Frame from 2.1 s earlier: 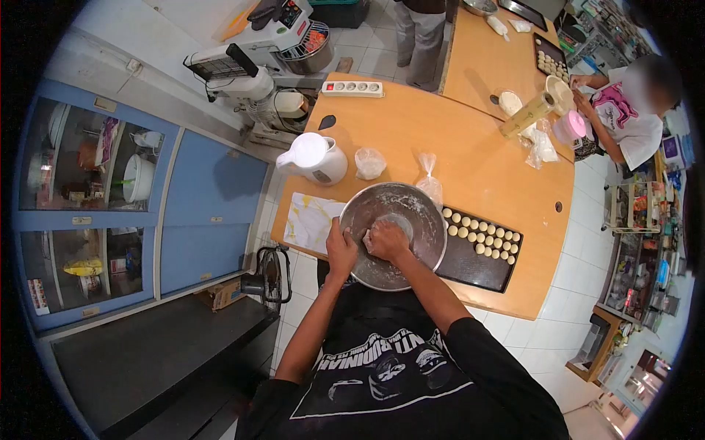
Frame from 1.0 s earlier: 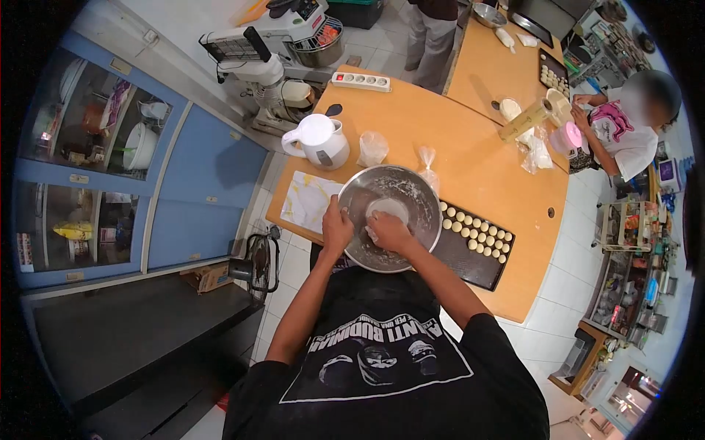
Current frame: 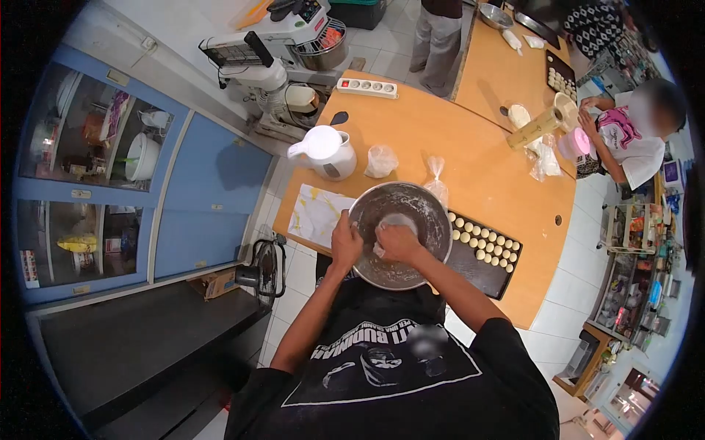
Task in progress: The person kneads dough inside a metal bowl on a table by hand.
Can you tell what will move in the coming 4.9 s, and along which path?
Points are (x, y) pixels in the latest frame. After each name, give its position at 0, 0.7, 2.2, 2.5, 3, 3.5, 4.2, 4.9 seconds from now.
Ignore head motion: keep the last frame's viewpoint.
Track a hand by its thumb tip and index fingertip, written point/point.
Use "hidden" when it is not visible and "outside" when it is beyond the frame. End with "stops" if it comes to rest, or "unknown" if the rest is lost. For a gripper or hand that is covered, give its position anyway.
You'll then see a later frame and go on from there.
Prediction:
lump of pale dough: (387, 245) (376, 240) (379, 239) (378, 238) (388, 239) stops
right hand: (382, 249)/(383, 236) (368, 236)/(374, 236) (367, 239)/(374, 225) (365, 232)/(377, 221) (388, 224)/(391, 221) (404, 240)/(398, 222) (404, 229)/(401, 215) (394, 237)/(398, 222)

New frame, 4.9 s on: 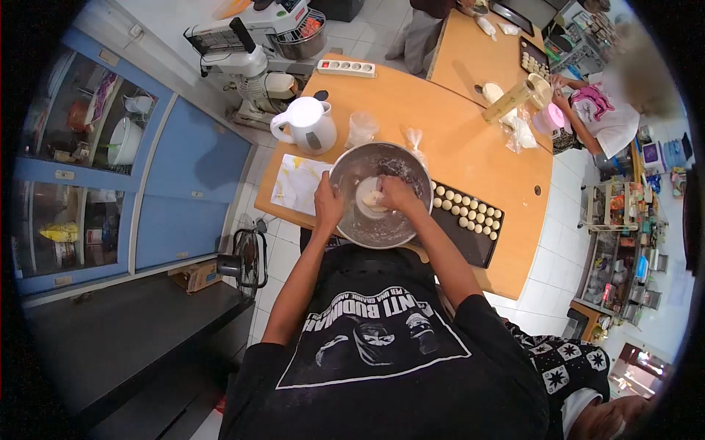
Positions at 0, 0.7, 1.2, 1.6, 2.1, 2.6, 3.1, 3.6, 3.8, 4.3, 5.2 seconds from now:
lump of pale dough: (374, 200) (375, 194) (371, 193) (369, 190) (373, 202) (368, 214) (357, 204) (363, 195) (371, 204) (356, 206) (369, 215)
right hand: (377, 201)/(381, 187) (379, 209)/(380, 195) (355, 190)/(366, 174) (359, 186)/(365, 183) (377, 204)/(375, 188) (357, 215)/(362, 199) (346, 197)/(360, 201) (364, 191)/(371, 173) (372, 207)/(373, 190) (345, 204)/(350, 198) (364, 215)/(365, 198)

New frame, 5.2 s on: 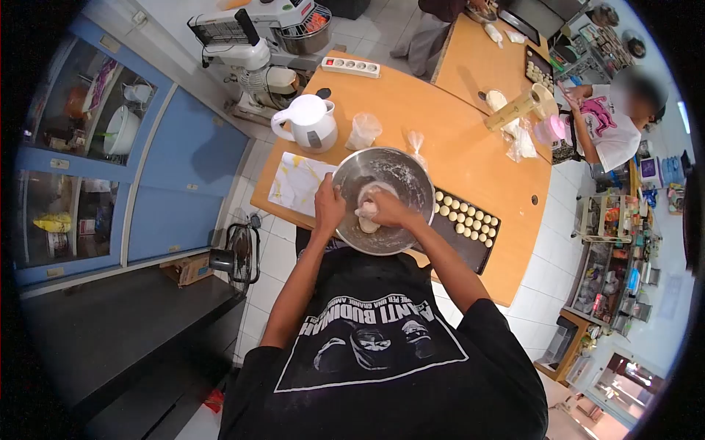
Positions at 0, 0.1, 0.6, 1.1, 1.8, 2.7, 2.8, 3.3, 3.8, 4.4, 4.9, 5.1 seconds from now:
lump of pale dough: (368, 218) (366, 218) (366, 219) (358, 211) (361, 215) (355, 210) (356, 209) (363, 216) (368, 219) (368, 218) (374, 204) (373, 203)
right hand: (363, 217)/(364, 201) (358, 219)/(361, 201) (357, 218)/(359, 211) (347, 203)/(357, 208) (352, 218)/(354, 208) (343, 213)/(349, 205) (343, 212)/(350, 206) (358, 222)/(357, 202) (356, 216)/(360, 205) (357, 214)/(361, 206) (361, 204)/(369, 202) (365, 204)/(369, 198)

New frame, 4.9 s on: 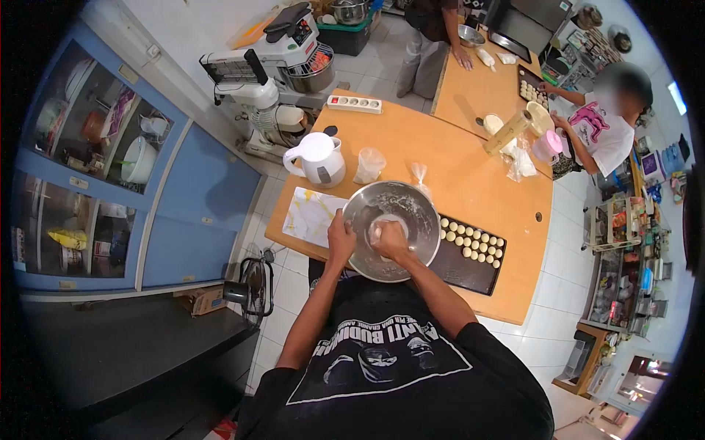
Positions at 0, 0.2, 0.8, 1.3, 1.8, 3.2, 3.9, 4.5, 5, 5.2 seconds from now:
lump of pale dough: (382, 233) (381, 231) (388, 255) (386, 251) (382, 245) (369, 232) (384, 232) (379, 241) (376, 238) (371, 239)
left hand: (348, 222)/(344, 214) (349, 223)/(345, 214) (350, 221)/(347, 213) (349, 222)/(346, 213) (350, 220)/(347, 212) (349, 217)/(345, 210) (377, 221)/(369, 207) (365, 209)/(378, 232) (366, 211)/(390, 214) (359, 212)/(375, 220)
right hand: (370, 233)/(377, 232) (374, 233)/(377, 228) (382, 259)/(381, 242) (380, 257)/(383, 238) (373, 247)/(381, 239) (361, 225)/(368, 228) (385, 233)/(383, 219) (388, 212)/(389, 223) (383, 212)/(390, 196) (386, 215)/(395, 200)

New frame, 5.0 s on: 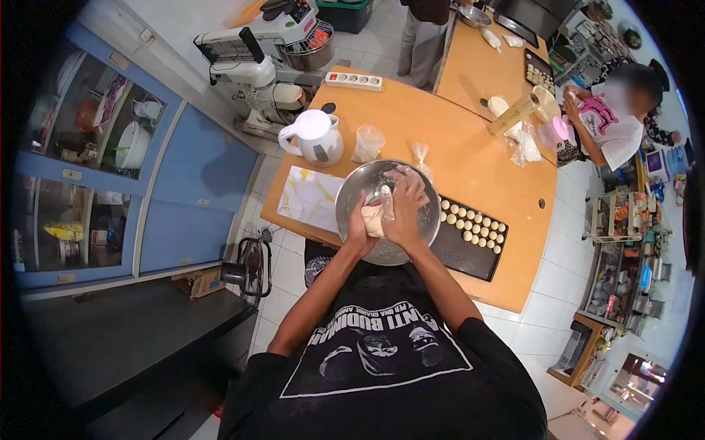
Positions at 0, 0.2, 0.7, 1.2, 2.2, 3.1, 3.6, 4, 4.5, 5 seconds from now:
lump of pale dough: (373, 220) (368, 220) (371, 213) (372, 214) (371, 214) (378, 202) (371, 220) (369, 209) (372, 205) (381, 218)
left hand: (363, 192)/(389, 195) (356, 192)/(373, 201) (364, 198)/(363, 189) (365, 204)/(359, 189) (358, 193)/(370, 210) (353, 185)/(372, 184) (353, 191)/(342, 180) (345, 192)/(347, 185) (345, 192)/(348, 184) (346, 187)/(350, 176)
right hand: (381, 193)/(388, 177) (384, 197)/(393, 180) (377, 200)/(377, 197) (372, 206)/(377, 203) (381, 203)/(381, 194) (374, 207)/(376, 192) (361, 218)/(366, 208) (360, 202)/(367, 205) (362, 191)/(368, 197) (385, 230)/(391, 204)

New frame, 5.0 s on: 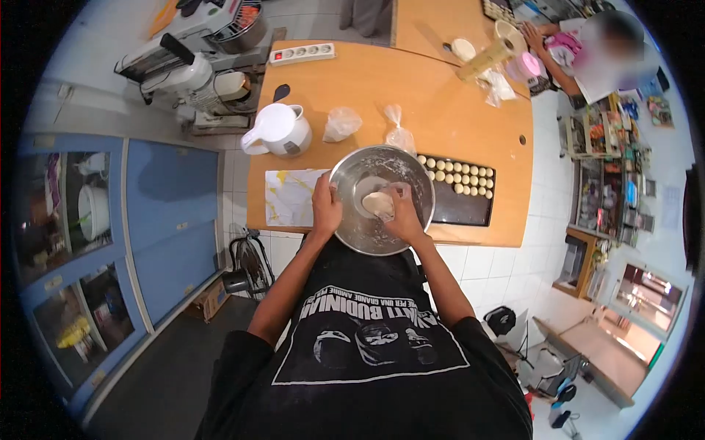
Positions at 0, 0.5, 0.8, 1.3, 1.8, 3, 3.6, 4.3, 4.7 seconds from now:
lump of pale dough: (378, 203) (366, 203) (369, 200) (359, 203) (358, 196) (353, 215) (353, 205) (370, 209) (369, 190)
right hand: (385, 214)/(385, 187) (370, 223)/(369, 203) (378, 215)/(377, 195) (357, 214)/(367, 186) (350, 183)/(360, 181) (345, 218)/(354, 198) (343, 194)/(347, 191) (376, 211)/(374, 189) (370, 205)/(376, 181)

